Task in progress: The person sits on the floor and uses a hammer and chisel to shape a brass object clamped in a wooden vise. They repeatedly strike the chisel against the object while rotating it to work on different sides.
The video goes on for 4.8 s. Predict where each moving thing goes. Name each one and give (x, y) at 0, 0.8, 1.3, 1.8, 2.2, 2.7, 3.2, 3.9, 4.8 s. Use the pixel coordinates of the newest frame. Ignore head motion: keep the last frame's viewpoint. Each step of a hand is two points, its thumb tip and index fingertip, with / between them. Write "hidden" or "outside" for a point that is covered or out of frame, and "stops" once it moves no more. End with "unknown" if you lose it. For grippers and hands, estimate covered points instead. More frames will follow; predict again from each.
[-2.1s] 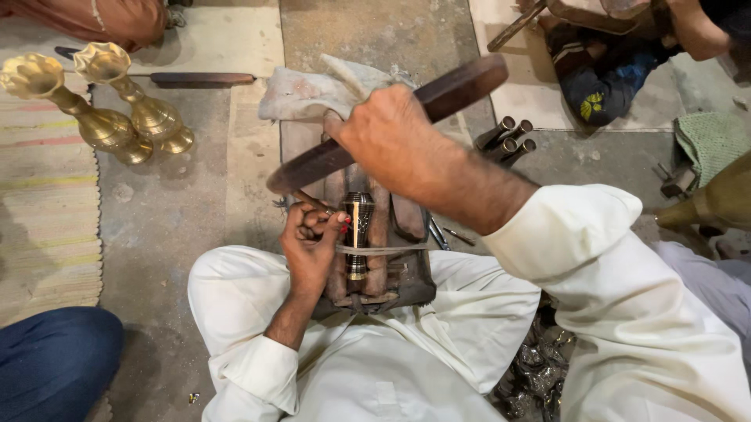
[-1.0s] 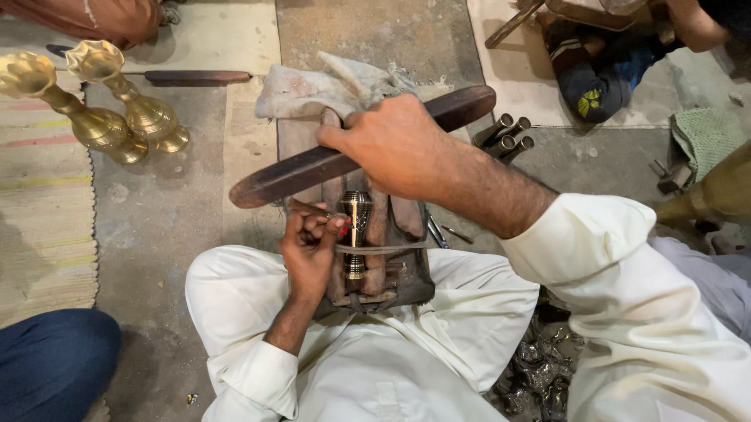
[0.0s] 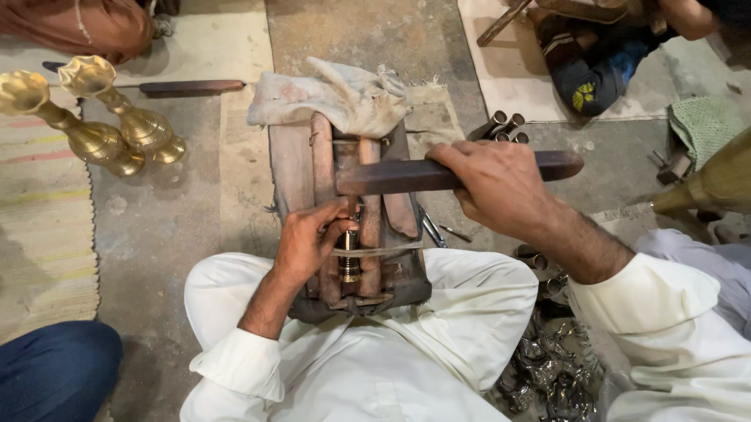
dark wooden striking stick: (460, 172) (477, 200) (388, 152) (366, 134) (335, 141) (373, 190) (419, 253) (485, 261) (406, 257)
small wooden-handled chisel: (350, 211) (329, 205) (320, 217) (306, 217) (305, 220) (285, 226) (294, 214) (368, 230) (367, 233)
left hand: (351, 222)/(348, 200) (338, 218)/(330, 201) (332, 222)/(318, 213) (332, 224)/(316, 222) (332, 226)/(315, 228) (309, 234)/(294, 222) (315, 231)/(304, 209) (353, 240)/(374, 221) (381, 251)/(374, 232)
right hand: (462, 183)/(436, 152) (477, 212)/(458, 187) (369, 159)/(348, 138) (342, 155)/(328, 136) (334, 153)/(307, 127) (385, 215)/(384, 185) (401, 262)/(404, 254) (462, 260)/(471, 234) (391, 275)/(394, 260)

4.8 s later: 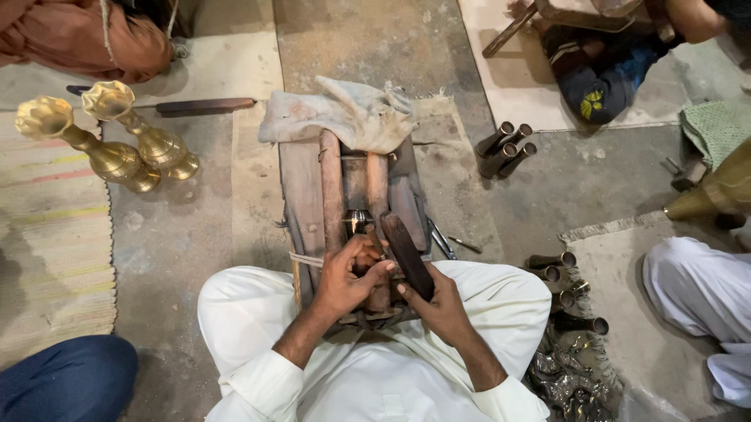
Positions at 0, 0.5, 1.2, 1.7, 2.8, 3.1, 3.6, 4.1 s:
dark wooden striking stick: (415, 270) (411, 266) (413, 273) (422, 274) (467, 273) (487, 275) (453, 261) (442, 229)
small wooden-handled chisel: (375, 246) (371, 237) (364, 245) (360, 216) (390, 238) (389, 240) (344, 228) hidden
left hand: (390, 264)/(383, 246) (384, 258)/(376, 240) (379, 262)/(372, 244) (359, 237)/(356, 212) (371, 246)/(391, 233) (368, 248)/(390, 233) (355, 237)/(342, 226) (361, 243)/(349, 235)
right hand: (400, 288)/(404, 273) (396, 285)/(400, 269) (397, 290)/(401, 279) (404, 290)/(407, 273) (469, 288)/(476, 254) (475, 286)/(483, 249) (442, 277)/(449, 247) (445, 234)/(434, 204)

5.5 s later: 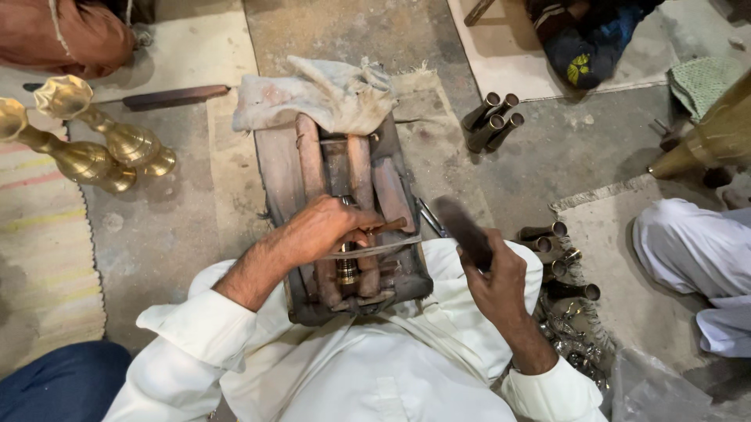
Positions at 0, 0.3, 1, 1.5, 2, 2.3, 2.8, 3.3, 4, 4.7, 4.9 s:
dark wooden striking stick: (476, 246) (477, 254) (445, 258) (467, 246) (459, 228) (445, 227) (433, 189) (465, 206) (466, 221) (443, 252) (462, 244)
small wooden-handled chisel: (381, 227) (377, 234) (376, 217) (385, 221) (372, 218) (331, 219) (347, 222) (362, 216) (380, 217) (380, 209) (384, 211)
left hand: (365, 241)/(382, 223) (359, 246)/(382, 226) (367, 235)/(377, 210) (362, 236)/(379, 215) (356, 234)/(365, 216) (344, 230)/(329, 223) (351, 229)/(341, 216) (356, 230)/(358, 213) (362, 229)/(378, 211) (372, 226)/(376, 204) (374, 228)/(377, 207)
right hand: (463, 252)/(476, 231) (467, 263)/(472, 239) (431, 274)/(439, 255) (461, 263)/(468, 230) (466, 246)/(467, 210) (450, 242)/(442, 212) (431, 193)/(425, 170) (467, 215)/(459, 185) (471, 231)/(473, 205) (427, 272)/(430, 250) (438, 250)/(449, 237)

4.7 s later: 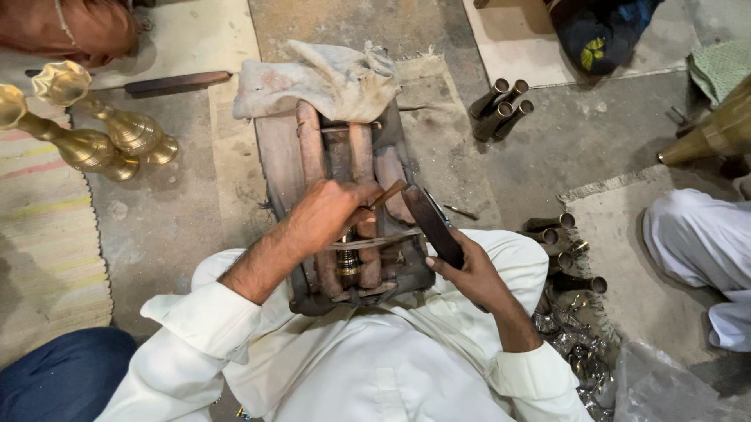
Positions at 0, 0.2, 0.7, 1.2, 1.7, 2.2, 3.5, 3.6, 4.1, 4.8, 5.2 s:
dark wooden striking stick: (446, 244) (465, 235) (465, 224) (463, 202) (443, 195) (351, 188) (463, 168) (456, 166) (478, 187) (474, 205) (464, 165)
small wooden-handled chisel: (381, 199) (386, 201) (389, 203) (373, 202) (299, 196) (292, 213) (350, 205) (355, 201) (358, 203) (377, 201) (360, 195)
left hand: (373, 217)/(378, 194) (375, 219)/(378, 198) (371, 216)/(377, 200) (357, 216)/(361, 201) (316, 208)/(306, 197) (314, 229)/(304, 213) (355, 214)/(344, 200) (356, 216)/(349, 199) (361, 215)/(359, 191) (366, 214)/(373, 194) (357, 209)/(354, 192)
right hand: (429, 263)/(433, 242) (441, 242)/(453, 229) (460, 234)/(467, 211) (468, 210)/(470, 181) (422, 211)/(432, 189) (331, 210)/(351, 175) (455, 175)/(444, 154) (461, 178)/(452, 155) (474, 202)/(475, 177) (474, 214)/(476, 188) (463, 184)/(461, 156)

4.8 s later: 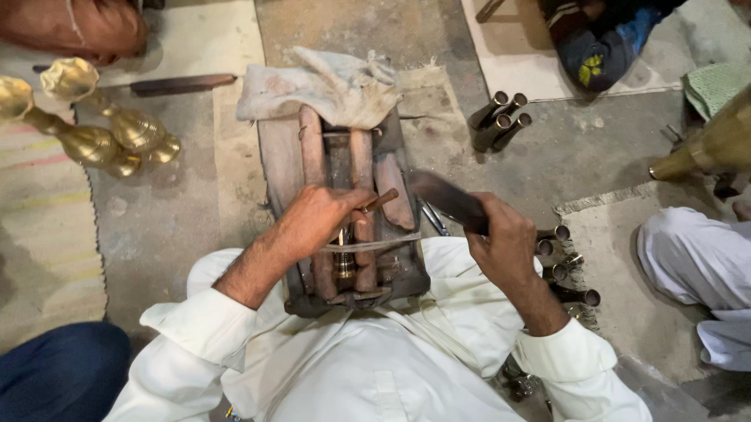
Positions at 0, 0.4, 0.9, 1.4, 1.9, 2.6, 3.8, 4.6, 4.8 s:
dark wooden striking stick: (469, 212) (460, 172) (434, 162) (450, 169) (476, 194) (471, 199) (426, 152) (454, 167) (459, 176)
small wooden-handled chisel: (374, 205) (358, 198) (329, 205) (340, 209) (353, 201) (370, 199) (324, 205) (324, 200) (349, 190)
left hand: (364, 218)/(371, 198) (354, 212)/(352, 195) (343, 214)/(329, 208) (352, 215)/(341, 206) (354, 213)/(350, 194) (358, 214)/(360, 196) (342, 209)/(328, 207) (340, 203)/(326, 202) (351, 209)/(342, 194)
right hand: (469, 221)/(472, 195) (460, 191)/(459, 164) (435, 166)/(420, 146) (440, 171)/(428, 152) (469, 205)/(458, 180) (475, 212)/(471, 183) (416, 158)/(402, 135) (451, 172)/(431, 152) (459, 190)/(448, 161)

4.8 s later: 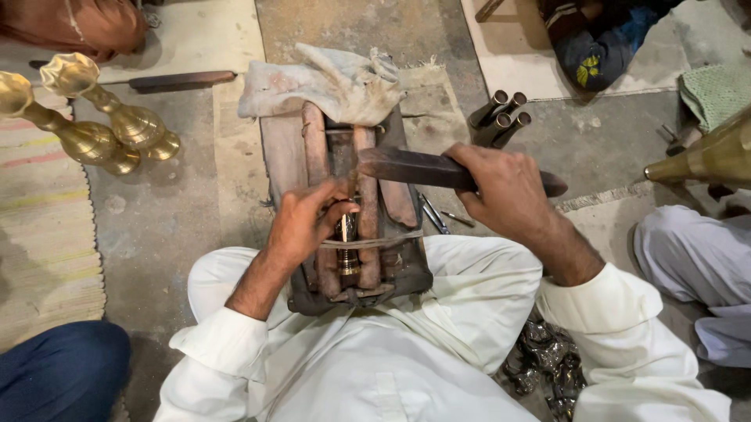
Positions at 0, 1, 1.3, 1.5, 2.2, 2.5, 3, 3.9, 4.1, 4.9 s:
dark wooden striking stick: (462, 173) (485, 171) (478, 176) (467, 160) (443, 273) (441, 275) (440, 276) (464, 235) (474, 244) (444, 272)
small wooden-handled chisel: (352, 188) (361, 194) (358, 193) (325, 187) (292, 195) (309, 182) (329, 166) (393, 201) (362, 173) (344, 184)
left hand: (354, 206)/(345, 191) (345, 211)/(358, 186) (349, 214)/(354, 185) (337, 199)/(330, 189) (312, 214)/(304, 195) (317, 196)/(317, 180) (345, 196)/(342, 172) (369, 213)/(387, 195) (355, 195)/(354, 170) (366, 218)/(348, 175)
right hand: (462, 187)/(452, 158) (477, 189)/(479, 159) (474, 178)/(460, 150) (460, 182)/(465, 153) (428, 269)/(425, 262) (425, 269)/(421, 261) (422, 269)/(419, 262) (460, 249)/(473, 224) (450, 251)/(459, 234) (427, 262)/(427, 260)

